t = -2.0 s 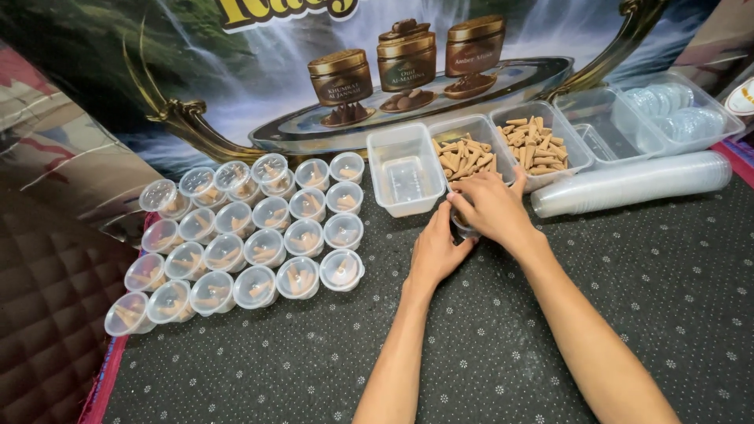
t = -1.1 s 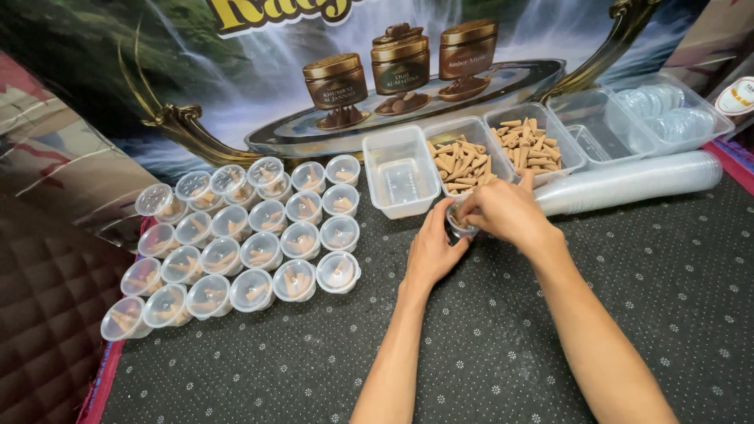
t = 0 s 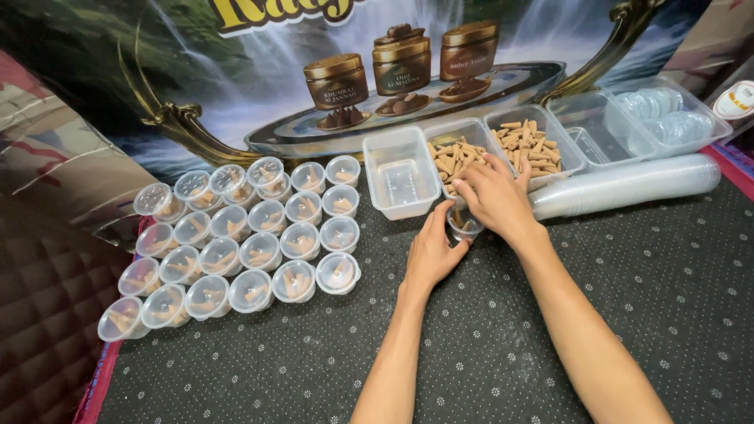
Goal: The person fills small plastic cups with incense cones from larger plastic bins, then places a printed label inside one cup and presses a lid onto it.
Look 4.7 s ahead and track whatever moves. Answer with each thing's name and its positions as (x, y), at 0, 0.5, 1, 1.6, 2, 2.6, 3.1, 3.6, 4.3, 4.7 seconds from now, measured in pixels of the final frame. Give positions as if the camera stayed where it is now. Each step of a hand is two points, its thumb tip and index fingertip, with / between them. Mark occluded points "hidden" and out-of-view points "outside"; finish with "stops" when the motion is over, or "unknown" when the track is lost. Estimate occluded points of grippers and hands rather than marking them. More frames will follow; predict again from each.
small clear plastic cup: (464, 223) (463, 223) (463, 224) (467, 219) (464, 219) (500, 219) (649, 222) stops
tan incense cone: (457, 219) (457, 219) (457, 219) (457, 219) (457, 219) (493, 216) (639, 218) stops
tan incense cone: hidden hidden hidden (481, 180) (468, 212) (502, 216) (655, 220) stops
left hand: (469, 243)/(453, 201) (469, 244)/(453, 203) (469, 244)/(453, 203) (470, 244)/(453, 202) (469, 241)/(451, 201) (506, 242)/(489, 196) (645, 248)/(633, 199) stops
right hand: (456, 182)/(459, 182) (458, 183)/(459, 191) (458, 183)/(462, 193) (486, 195)/(479, 179) (478, 214)/(466, 202) (505, 212)/(495, 206) (660, 201)/(654, 198) (708, 128)/(707, 123) (645, 109)/(642, 104) (698, 90)/(703, 90)

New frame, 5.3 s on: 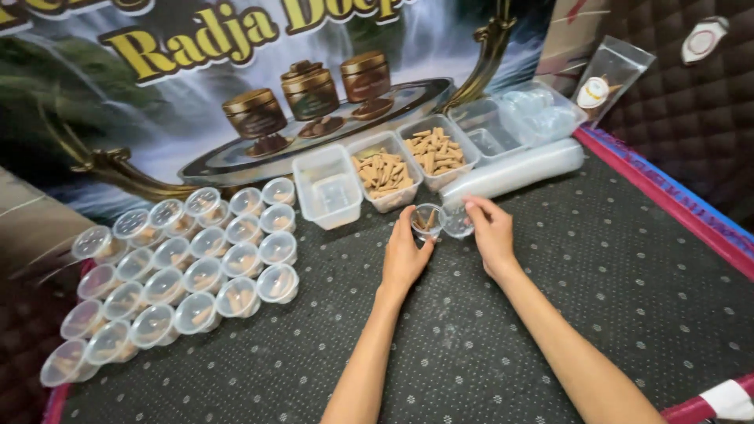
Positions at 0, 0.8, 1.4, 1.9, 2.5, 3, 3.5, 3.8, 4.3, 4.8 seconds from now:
round clear plastic lid: (458, 221) (444, 237) (443, 239) (445, 239) (444, 236) (445, 240) stops
left hand: (433, 241)/(413, 204) (432, 228)/(432, 221) (439, 229)/(437, 217) (433, 228)/(435, 219) (433, 228)/(431, 218) (436, 231)/(436, 221) (431, 228)/(430, 218) (436, 230)/(436, 220) stops
right hand: (468, 204)/(466, 197) (446, 223)/(439, 214) (440, 225)/(441, 218) (446, 223)/(441, 212) (444, 222)/(446, 214) (445, 225)/(441, 215) (445, 222)/(447, 215) (445, 223)/(438, 213) (441, 225)/(442, 216) (443, 225)/(436, 217)

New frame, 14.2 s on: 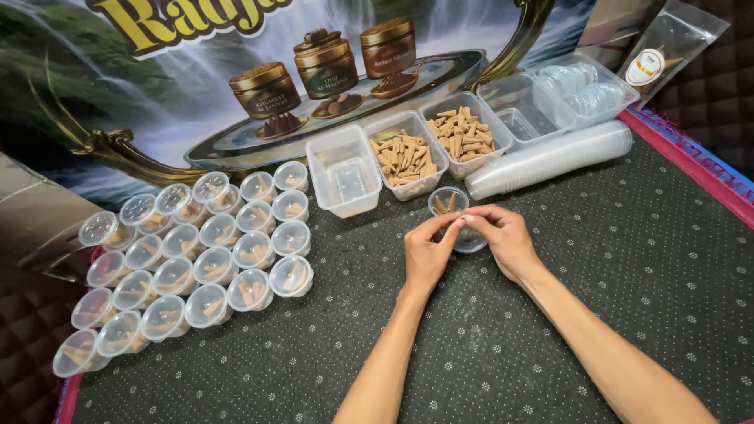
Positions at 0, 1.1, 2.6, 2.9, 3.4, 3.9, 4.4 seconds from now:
small clear plastic cup: (448, 203) (447, 207) (449, 216) (456, 212) (453, 221) (455, 224) (458, 225)
round clear plastic lid: (469, 234) (487, 208) (454, 211) (459, 206) (453, 214) (455, 219) (458, 221)
left hand: (464, 222)/(462, 213) (460, 228)/(443, 213) (459, 230)/(436, 197) (466, 226)/(442, 191) (453, 218)/(438, 197) (452, 219)/(442, 198) (450, 217)/(447, 200)
right hand: (463, 219)/(463, 209) (503, 197)/(509, 193) (457, 228)/(447, 203) (474, 210)/(475, 203) (452, 227)/(462, 204) (462, 223)/(464, 205) (453, 234)/(461, 204)

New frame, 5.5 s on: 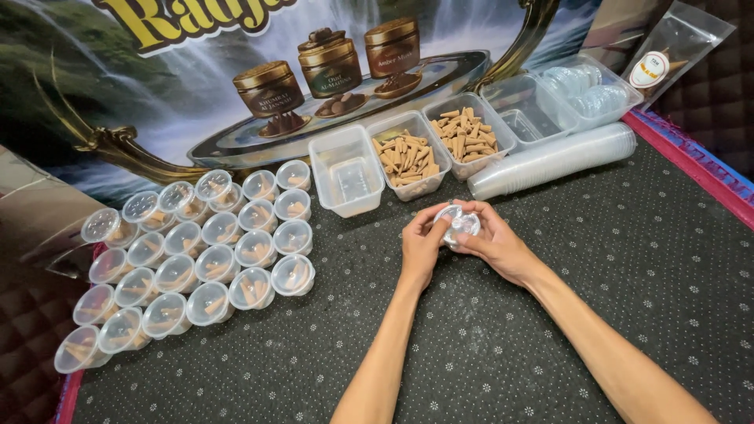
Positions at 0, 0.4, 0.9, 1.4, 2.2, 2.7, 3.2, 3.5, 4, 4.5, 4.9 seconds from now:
left hand: (451, 218)/(450, 205) (463, 226)/(456, 201) (449, 214)/(447, 205) (461, 223)/(461, 209) (452, 217)/(454, 209) (456, 221)/(447, 203) (454, 218)/(452, 208) (466, 231)/(461, 211) (451, 218)/(445, 207) (463, 230)/(461, 206) (447, 215)/(443, 205)

